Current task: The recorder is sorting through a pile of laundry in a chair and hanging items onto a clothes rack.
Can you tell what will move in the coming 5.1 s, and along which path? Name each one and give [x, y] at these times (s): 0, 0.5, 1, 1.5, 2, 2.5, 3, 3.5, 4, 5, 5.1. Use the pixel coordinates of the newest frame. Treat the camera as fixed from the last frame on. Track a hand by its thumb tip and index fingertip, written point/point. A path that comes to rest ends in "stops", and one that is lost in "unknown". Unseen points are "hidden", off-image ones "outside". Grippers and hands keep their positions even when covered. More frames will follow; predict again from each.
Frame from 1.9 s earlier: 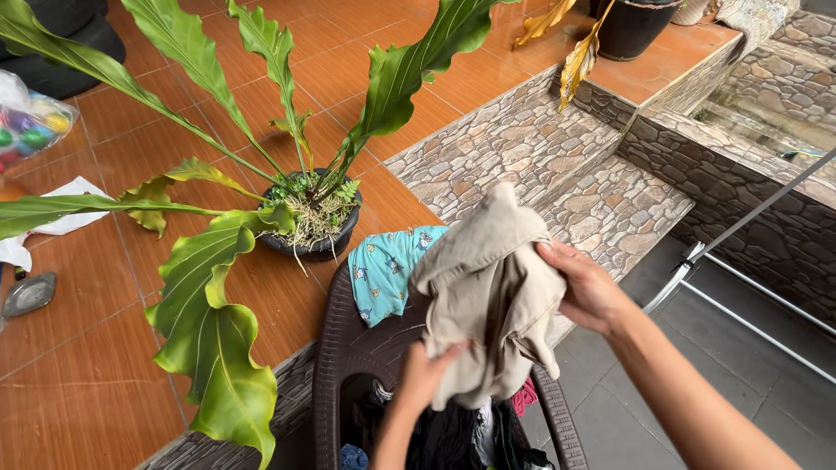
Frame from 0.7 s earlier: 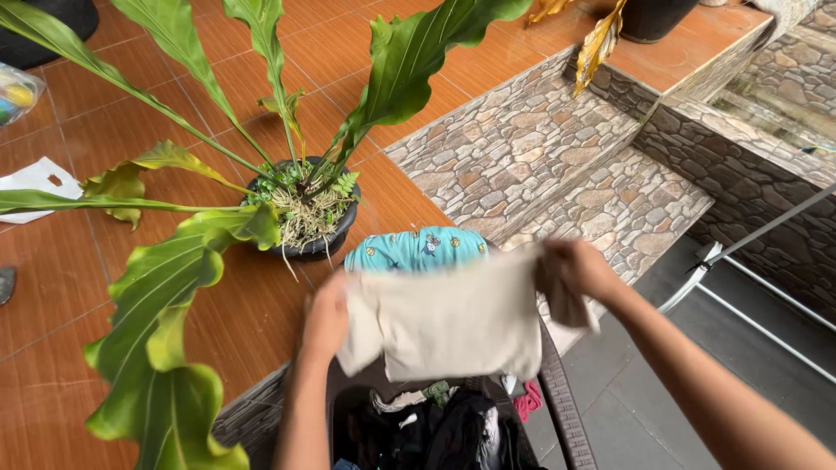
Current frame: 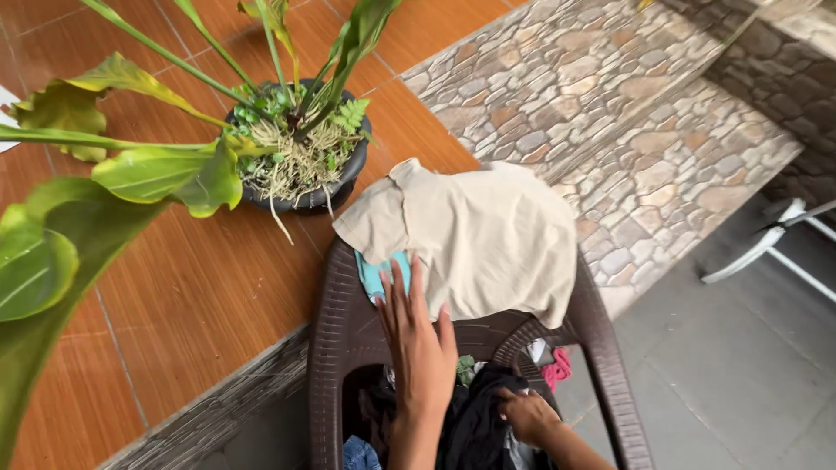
black T-shirt: [481, 418] [490, 420] [486, 404] outside outside outside [478, 469] [458, 389] [437, 242] [442, 262] [442, 262]
black shorts with white stitching: hidden hidden hidden hidden hidden [417, 396] [417, 396] [417, 396] [417, 396] [441, 417] [437, 417]
left hand: [443, 304]/[411, 258] [451, 308]/[430, 258] [447, 335]/[436, 392] [386, 415]/[469, 382] outside/[388, 459] [288, 459]/[310, 408] [290, 386]/[296, 359] [310, 351]/[324, 385] [333, 235]/[285, 239] [374, 393]/[322, 378] [372, 392]/[323, 376]
right hand: [509, 419]/[500, 413] [502, 430]/[503, 423] [511, 388]/[503, 368] outside outside outside/[793, 455] [742, 388]/[719, 359] [659, 336]/[660, 324] [528, 266]/[541, 218] [467, 406]/[464, 401] [466, 406]/[462, 401]

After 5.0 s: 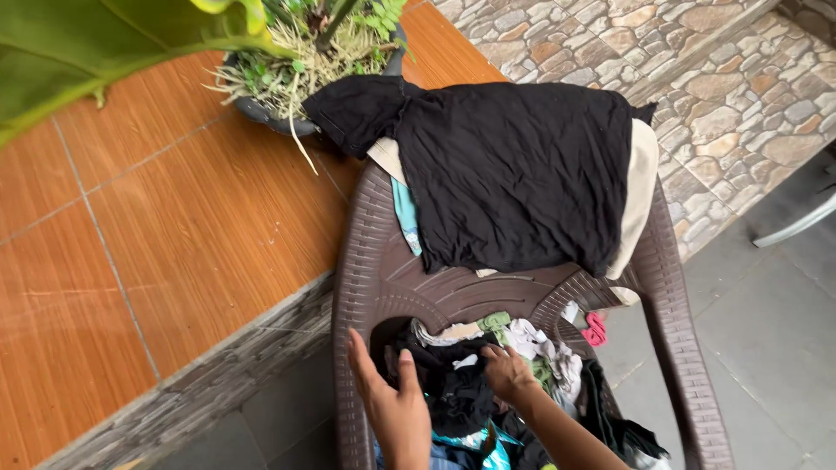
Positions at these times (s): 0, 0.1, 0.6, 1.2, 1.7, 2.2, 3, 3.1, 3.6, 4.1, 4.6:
black shorts with white stitching: [457, 385] [453, 385] [500, 373] [630, 399] [565, 405] [580, 402] [521, 177] [518, 170] [528, 128] stops
left hand: [407, 351]/[349, 331] [404, 349]/[349, 329] [440, 383]/[403, 340] outside/[575, 429] outside outside/[532, 461] [469, 142]/[416, 36] [462, 165]/[406, 72] [463, 252]/[415, 182] [455, 306]/[418, 258] [458, 313]/[424, 265]
right hand: [493, 375]/[489, 370] [492, 375]/[488, 370] [546, 370]/[544, 363] outside/[831, 408] outside outside/[793, 456] [647, 139]/[725, 61] [617, 190]/[671, 125] [544, 384]/[537, 364] [553, 411]/[530, 404] [527, 368]/[523, 363]

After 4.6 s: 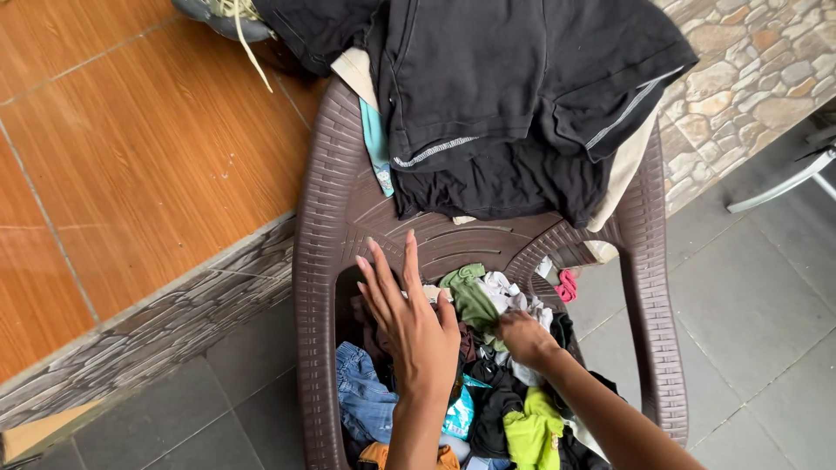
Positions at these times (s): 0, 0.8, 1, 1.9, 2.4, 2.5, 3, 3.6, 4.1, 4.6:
green shorts: [474, 300] [574, 368] [580, 358] [549, 285] [517, 184] [504, 147] [518, 101] stops
dark shorts with white pockets: [588, 411] [588, 411] [588, 411] [588, 411] [588, 411] [588, 411] [588, 411] [608, 460] [632, 435] outside
left hand: [441, 289]/[405, 234] [557, 384]/[525, 342] [435, 403]/[442, 315] [357, 274]/[378, 237] [448, 106]/[437, 119] [443, 38]/[425, 37] [538, 159]/[498, 62] [533, 319]/[496, 251] [548, 390]/[551, 343] outside
right hand: [510, 339]/[505, 334] [805, 377]/[777, 312] outside outside [816, 110]/[774, 93] [749, 5]/[724, 26] [635, 218]/[642, 184] [566, 449]/[557, 430] [629, 449]/[645, 401] outside

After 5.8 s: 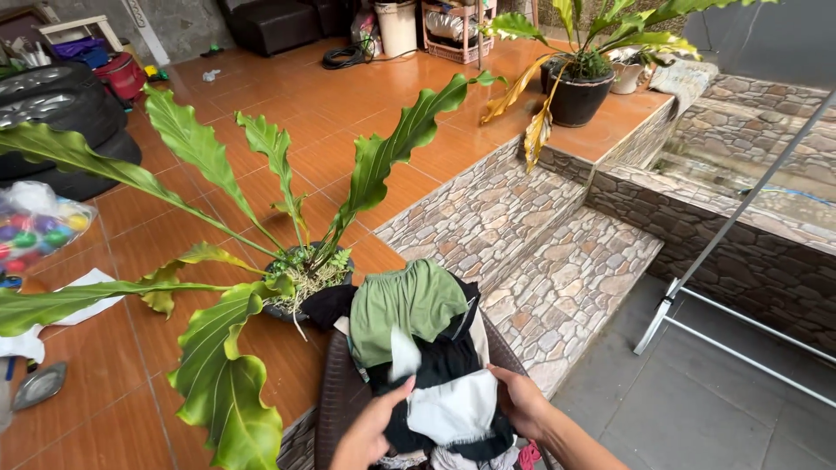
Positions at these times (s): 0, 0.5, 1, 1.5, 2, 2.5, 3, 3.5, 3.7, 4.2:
dark shorts with white pockets: [444, 398] [382, 367] [435, 391] [464, 379] [464, 379] [489, 359] [443, 339] [409, 274] stops
left hand: [407, 374]/[416, 381] [327, 380]/[357, 377] [382, 407]/[382, 390] [407, 377]/[405, 386] [448, 360]/[452, 356] [429, 393]/[423, 343] [379, 351]/[357, 318] [369, 288]/[331, 271] [385, 314]/[353, 292] [410, 380]/[386, 353]
right hand: [486, 366]/[470, 379] [572, 334]/[568, 334] [479, 331]/[470, 351] [499, 355]/[501, 341] [495, 332]/[488, 291] [487, 328]/[488, 329] [489, 302]/[491, 297] [436, 299]/[454, 272] [455, 361]/[469, 337] [467, 447]/[466, 443]

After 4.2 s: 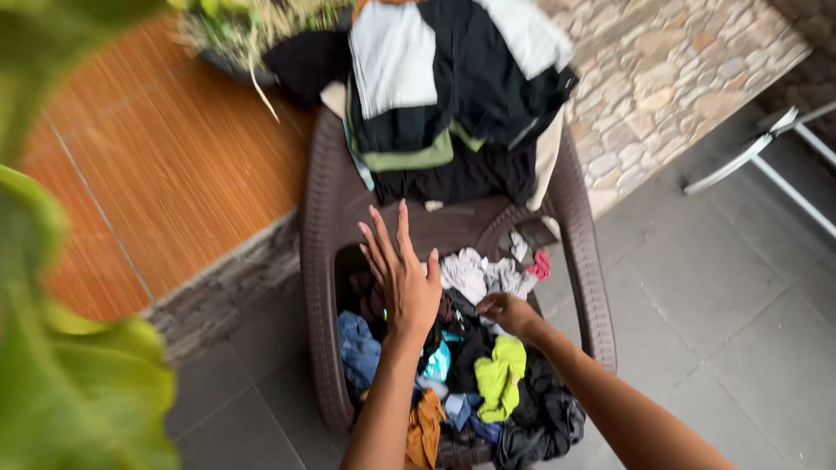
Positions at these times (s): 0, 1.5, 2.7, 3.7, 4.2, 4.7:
blue denim shorts: [359, 350] [466, 309] outside [460, 60] [444, 129] [444, 129]
left hand: [435, 249]/[400, 205] [403, 270]/[402, 290] [504, 316]/[475, 215] [371, 15]/outside [415, 193]/[362, 126] [370, 231]/[322, 181]
right hand: [484, 312]/[483, 306] [499, 298]/[491, 297] [835, 430]/[753, 252] [526, 111]/[561, 43] [472, 250]/[464, 221] [405, 363]/[384, 344]

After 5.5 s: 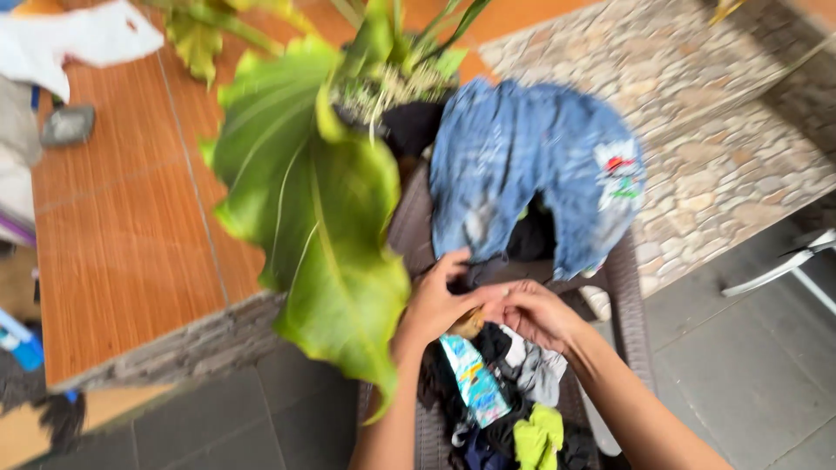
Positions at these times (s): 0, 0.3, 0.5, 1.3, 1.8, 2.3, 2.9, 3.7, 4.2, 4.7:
orange and navy shirt: [468, 322] [526, 294] [548, 409] [722, 334] [612, 334] [572, 262] [536, 176] stops
left hand: [492, 286]/[458, 242] [548, 324]/[521, 257] [586, 351]/[554, 277] [670, 367]/[665, 294] [487, 322]/[477, 281] [462, 155]/[454, 158] [522, 257]/[496, 194] [457, 345]/[442, 321] [455, 329]/[446, 313] [461, 351]/[451, 343]
right hand: [496, 300]/[480, 301] [592, 257]/[582, 265] [679, 287]/[668, 264] outside outside outside/[821, 169] [603, 340]/[601, 310] [558, 296]/[555, 282] [521, 302]/[523, 285] [514, 314]/[516, 299]

